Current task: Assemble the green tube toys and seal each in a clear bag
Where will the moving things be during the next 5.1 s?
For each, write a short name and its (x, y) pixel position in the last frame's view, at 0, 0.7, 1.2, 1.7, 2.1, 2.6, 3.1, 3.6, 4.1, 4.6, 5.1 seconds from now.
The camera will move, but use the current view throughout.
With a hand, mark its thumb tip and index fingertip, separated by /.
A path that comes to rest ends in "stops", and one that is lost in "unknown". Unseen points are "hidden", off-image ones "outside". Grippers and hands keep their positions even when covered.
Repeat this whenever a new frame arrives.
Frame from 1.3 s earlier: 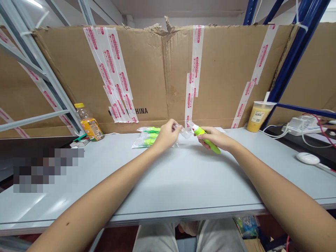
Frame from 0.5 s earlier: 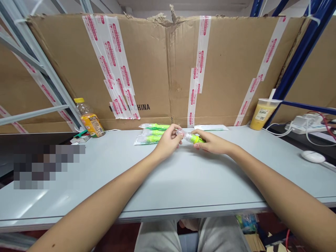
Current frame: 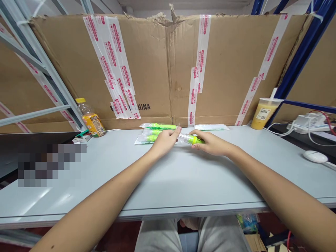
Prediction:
green tube toy: (198, 141) (198, 141) (197, 142) (196, 144) (197, 147) (186, 148) (200, 154) (190, 150) (189, 149) (191, 152) (187, 137)
clear plastic toy cap: (181, 137) (183, 138) (182, 140) (182, 143) (186, 145) hidden hidden hidden hidden hidden hidden
left hand: (182, 127)/(176, 140) (185, 133)/(180, 142) (187, 133)/(181, 141) (189, 137)/(183, 142) (190, 143)/(184, 148) (184, 158)/(180, 155) (185, 152)/(189, 151) (183, 156)/(183, 156) (187, 162)/(183, 159) (184, 158)/(184, 157) (180, 149)/(176, 147)
right hand: (193, 147)/(189, 139) (193, 147)/(188, 138) (192, 149)/(186, 140) (192, 151)/(186, 142) (194, 155)/(189, 152) (191, 146)/(188, 144) (195, 164)/(203, 165) (196, 151)/(196, 153) (192, 147)/(191, 146) (196, 155)/(195, 155) (210, 129)/(208, 122)

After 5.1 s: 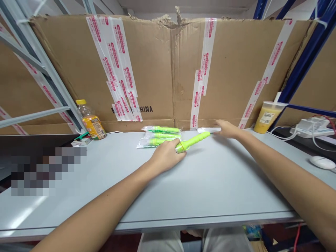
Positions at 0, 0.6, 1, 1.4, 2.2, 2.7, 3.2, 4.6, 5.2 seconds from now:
green tube toy: (192, 141) (190, 137) (189, 133) (187, 128) (174, 120) (184, 121) (181, 119) (178, 118) (176, 130)
clear bag with printed insert: (213, 130) (212, 136) (209, 138) (203, 140) (197, 141) (215, 159) (217, 155) (219, 155) (225, 149)
left hand: (185, 153)/(180, 151) (182, 148)/(178, 147) (189, 147)/(184, 147) (189, 143)/(186, 138) (183, 135)/(179, 132) (188, 140)/(185, 134) (186, 138)/(184, 130) (178, 134)/(175, 124) (167, 141)/(167, 128)
right hand: (214, 133)/(212, 125) (212, 141)/(209, 131) (209, 145)/(204, 132) (200, 146)/(192, 131) (197, 145)/(190, 127) (197, 151)/(193, 144) (202, 150)/(196, 146) (201, 149)/(201, 146) (212, 150)/(206, 144)

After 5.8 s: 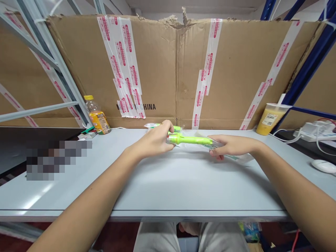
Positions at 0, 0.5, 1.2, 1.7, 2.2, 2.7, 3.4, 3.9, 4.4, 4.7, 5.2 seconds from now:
green tube toy: (190, 140) (196, 140) (202, 143) (207, 142) (215, 150) (212, 162) (205, 168) (210, 174) (206, 179) (200, 177) (198, 182)
clear plastic toy cap: hidden (176, 133) (180, 132) (183, 127) (190, 133) (188, 136) (188, 142) (192, 144) (193, 144) (194, 141) (192, 147)
clear bag with printed insert: (223, 150) (223, 151) (222, 151) (222, 149) (220, 152) (212, 161) (207, 168) (210, 173) (207, 177) (201, 175) (199, 179)
left hand: (172, 144)/(172, 135) (180, 140)/(183, 129) (186, 141)/(182, 129) (184, 133)/(177, 122) (187, 132)/(184, 130) (185, 127)/(187, 130) (190, 136)/(188, 133) (194, 139)/(193, 139) (193, 139)/(192, 139) (189, 134)/(180, 133) (190, 138)/(187, 139)
right hand: (211, 155)/(206, 151) (211, 155)/(207, 151) (211, 156)/(206, 152) (211, 152)/(206, 149) (207, 152)/(203, 148) (197, 151)/(194, 150) (191, 142)/(188, 147) (194, 137)/(196, 143) (193, 138)/(202, 143) (195, 136)/(204, 143) (194, 140)/(201, 144)

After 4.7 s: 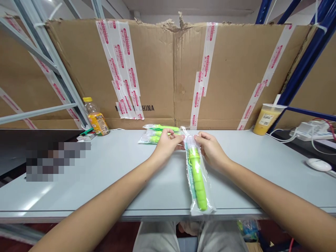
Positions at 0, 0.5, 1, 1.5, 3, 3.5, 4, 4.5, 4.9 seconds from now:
green tube toy: (197, 177) (196, 181) (196, 181) (197, 180) (197, 181) (199, 182) (198, 183) (196, 182) (195, 184)
left hand: (187, 135)/(178, 134) (188, 138)/(185, 140) (189, 139)/(184, 141) (188, 138)/(183, 140) (188, 138)/(186, 140) (189, 140)/(186, 139) (188, 139)/(187, 137) (188, 139)/(187, 137) (187, 139)/(188, 141)
right hand: (192, 137)/(201, 144) (191, 140)/(198, 144) (191, 138)/(196, 144) (192, 135)/(198, 144) (192, 136)/(198, 143) (191, 139)/(194, 140) (193, 138)/(193, 136) (194, 139)/(197, 137) (196, 141)/(200, 142)

